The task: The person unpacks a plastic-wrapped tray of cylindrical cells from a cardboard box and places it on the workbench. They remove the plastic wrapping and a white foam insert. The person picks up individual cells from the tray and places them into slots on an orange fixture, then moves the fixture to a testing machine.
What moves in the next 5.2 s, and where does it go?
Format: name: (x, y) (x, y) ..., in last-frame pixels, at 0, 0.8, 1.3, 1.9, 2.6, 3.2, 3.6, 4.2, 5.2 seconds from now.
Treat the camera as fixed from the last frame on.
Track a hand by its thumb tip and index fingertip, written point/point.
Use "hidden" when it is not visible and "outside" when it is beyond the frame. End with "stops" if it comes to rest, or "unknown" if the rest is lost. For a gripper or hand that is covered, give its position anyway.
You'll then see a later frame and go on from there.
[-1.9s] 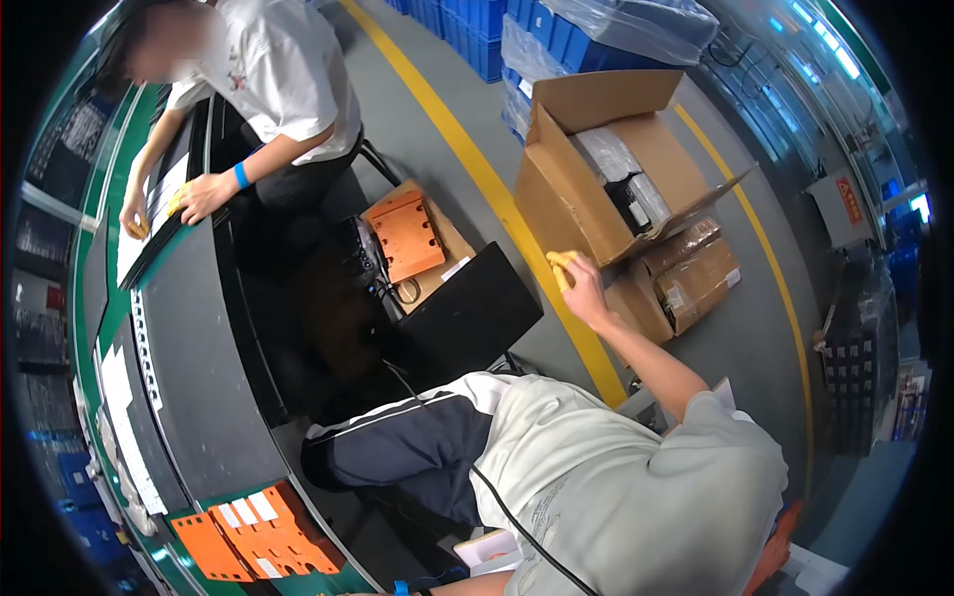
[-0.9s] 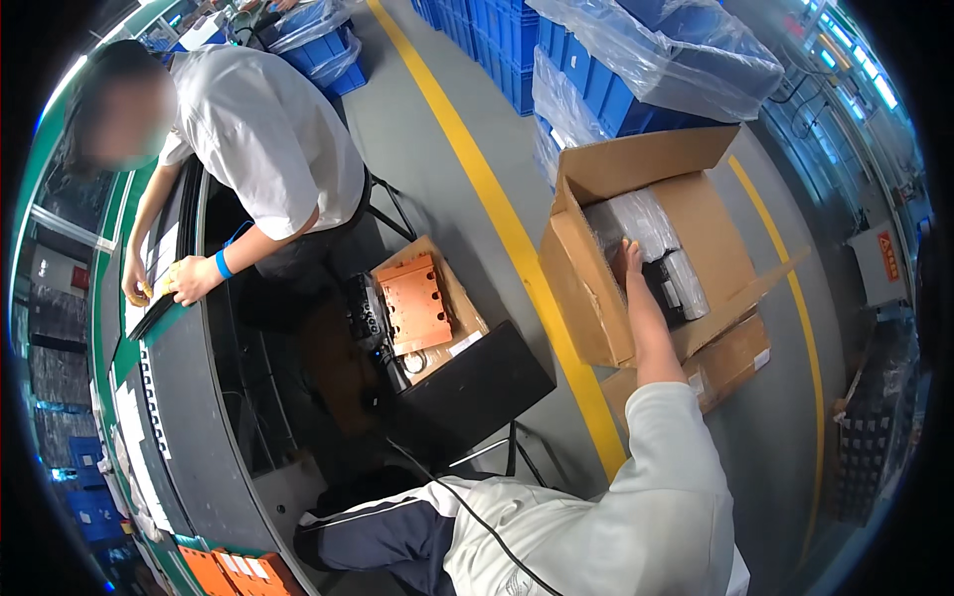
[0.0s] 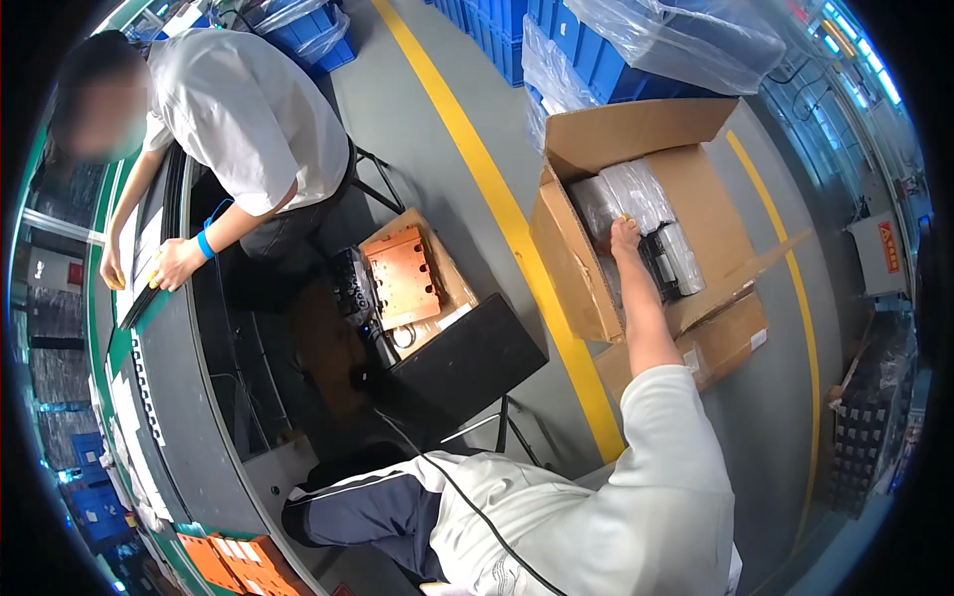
stack of black trays with white foam top: (599, 209) (632, 268) (640, 263) (669, 259) (339, 562) outside outside outside outside
clear plastic bag: (599, 209) (632, 268) (640, 263) (669, 259) (331, 554) outside outside outside outside
small white square plate: hidden hidden hidden hidden outside (275, 595) (255, 580) stops
left hand: outside outside outside outside outside (256, 547)/(240, 552) outside outside outside
right hand: (614, 227)/(622, 221) (645, 276)/(651, 266) (630, 253)/(645, 253) (676, 232)/(692, 181) (469, 526)/(281, 406) (307, 576)/(263, 570) outside outside outside

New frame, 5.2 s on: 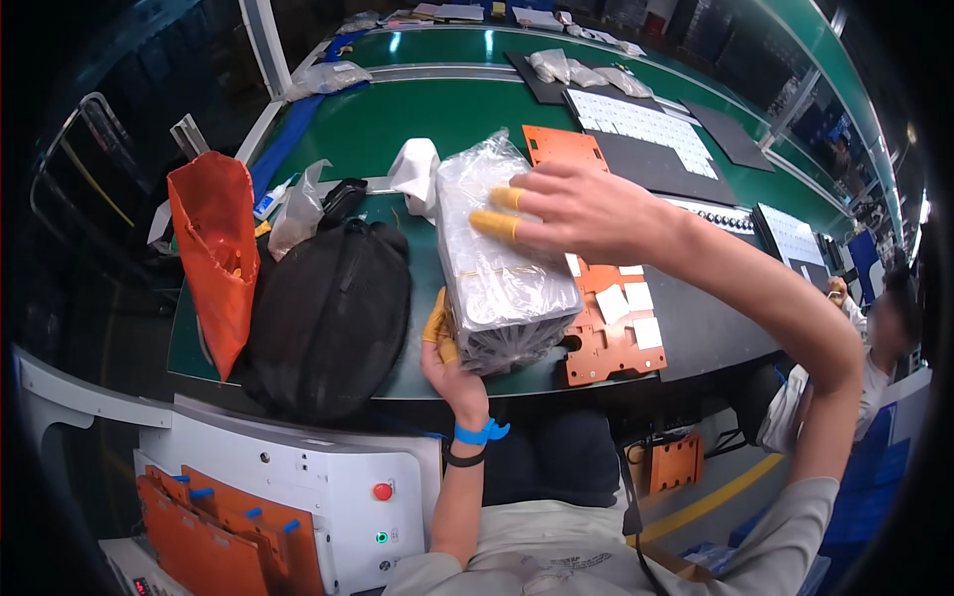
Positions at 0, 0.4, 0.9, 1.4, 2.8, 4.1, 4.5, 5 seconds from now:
clear plastic bag: (504, 253) (507, 266) (497, 261) (498, 264) (502, 266) (502, 267) (504, 269) (503, 276)
left hand: (446, 328)/(445, 300) (443, 362)/(434, 341) (502, 371)/(492, 369) (500, 374)/(489, 370) (505, 373)/(493, 369) (508, 372)/(500, 369) (507, 375)/(496, 374) (504, 376)/(490, 374)
right hand: (543, 231)/(487, 220) (605, 302)/(603, 274) (527, 371)/(534, 358) (515, 378)/(525, 363) (516, 381)/(530, 366) (523, 377)/(533, 364) (527, 379)/(542, 379) (516, 378)/(534, 375)

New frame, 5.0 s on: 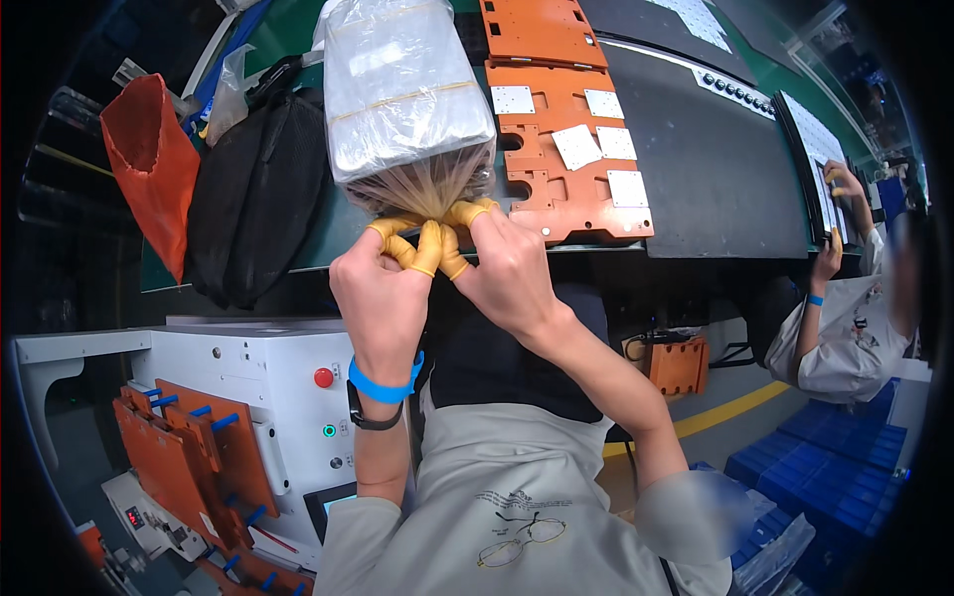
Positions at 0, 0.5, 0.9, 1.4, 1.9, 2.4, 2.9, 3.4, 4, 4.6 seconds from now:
right hand: (443, 236)/(465, 232) (463, 249)/(482, 247) (458, 249)/(472, 242) (450, 238)/(468, 229) (465, 240)/(474, 218) (462, 247)/(473, 239) (461, 255)/(478, 244) (457, 237)/(478, 227) (462, 269)/(462, 252) (459, 264)/(465, 253)

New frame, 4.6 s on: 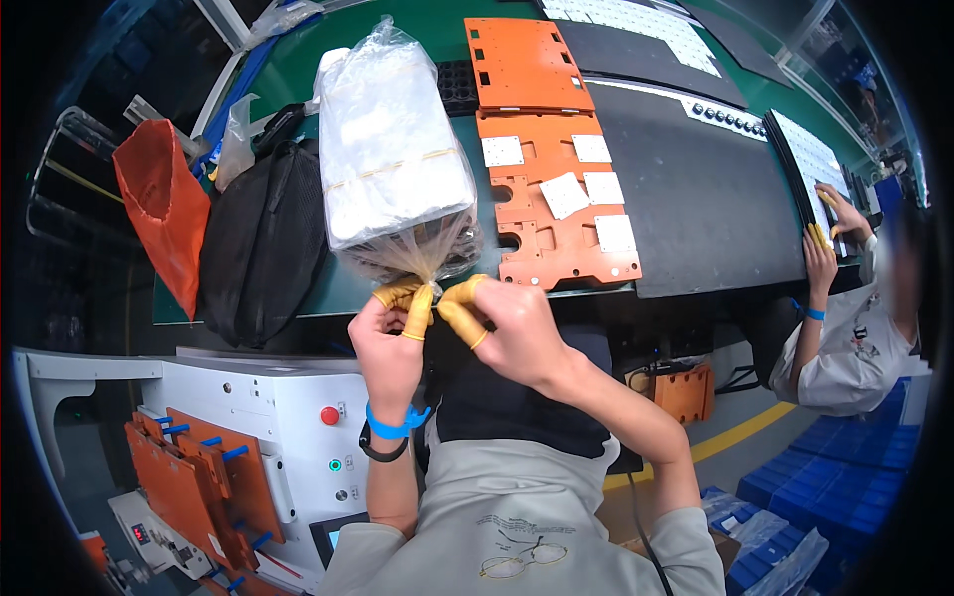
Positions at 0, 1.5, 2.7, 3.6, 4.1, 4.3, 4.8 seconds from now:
right hand: (454, 313)/(459, 302) (455, 296)/(457, 286) (450, 280)/(442, 276) (449, 286)/(446, 273) (450, 293)/(452, 278) (457, 298)/(455, 282) (455, 277)/(465, 275)

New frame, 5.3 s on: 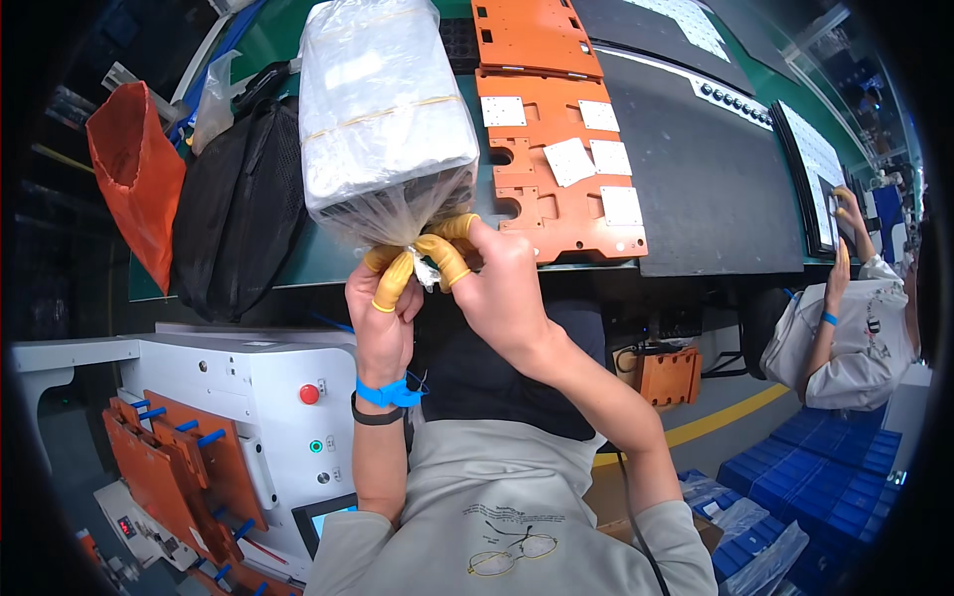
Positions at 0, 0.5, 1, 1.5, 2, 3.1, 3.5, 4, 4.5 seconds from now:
left hand: (398, 262)/(409, 251) (418, 262)/(401, 254) (395, 252)/(390, 246) (413, 267)/(387, 251) (402, 267)/(390, 256) (416, 259)/(404, 246) (393, 263)/(389, 255) (415, 277)/(390, 252) (393, 264)/(369, 258)
right hand: (436, 245)/(446, 240) (444, 263)/(439, 240) (438, 254)/(436, 238) (440, 258)/(439, 244) (436, 259)/(436, 242) (446, 257)/(440, 241) (435, 260)/(442, 241) (431, 278)/(440, 256) (471, 297)/(479, 284)

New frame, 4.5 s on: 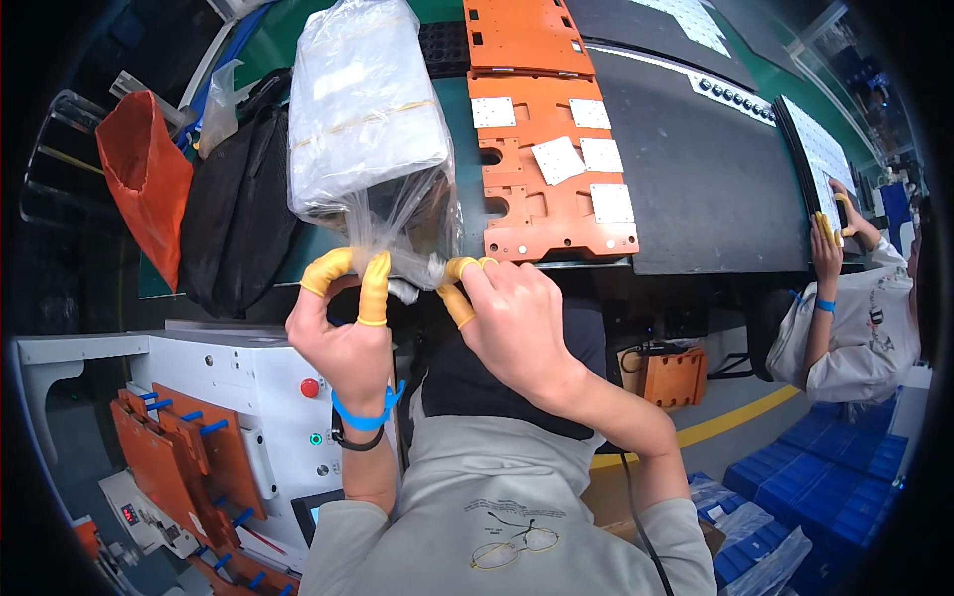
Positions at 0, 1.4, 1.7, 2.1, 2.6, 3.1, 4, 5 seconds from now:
stack of black trays with white foam top: (368, 122) (368, 122) (368, 122) (368, 122) (368, 122) (368, 122) (336, 129) (325, 141)
clear plastic bag: (373, 146) (357, 175) (355, 180) (386, 187) (396, 165) (389, 162) (323, 168) (315, 125)
left hand: (382, 262)/(359, 256) (204, 344)/(182, 276) (186, 390)/(162, 322) (439, 399)/(414, 357) (453, 319)/(432, 281) (449, 314)/(397, 279) (386, 247)/(307, 196) (349, 227)/(246, 217)
right hand: (462, 294)/(467, 282) (391, 312)/(371, 289) (453, 311)/(470, 293) (555, 271)/(590, 223) (531, 93)/(522, 56) outside (399, 26)/(409, 39) outside

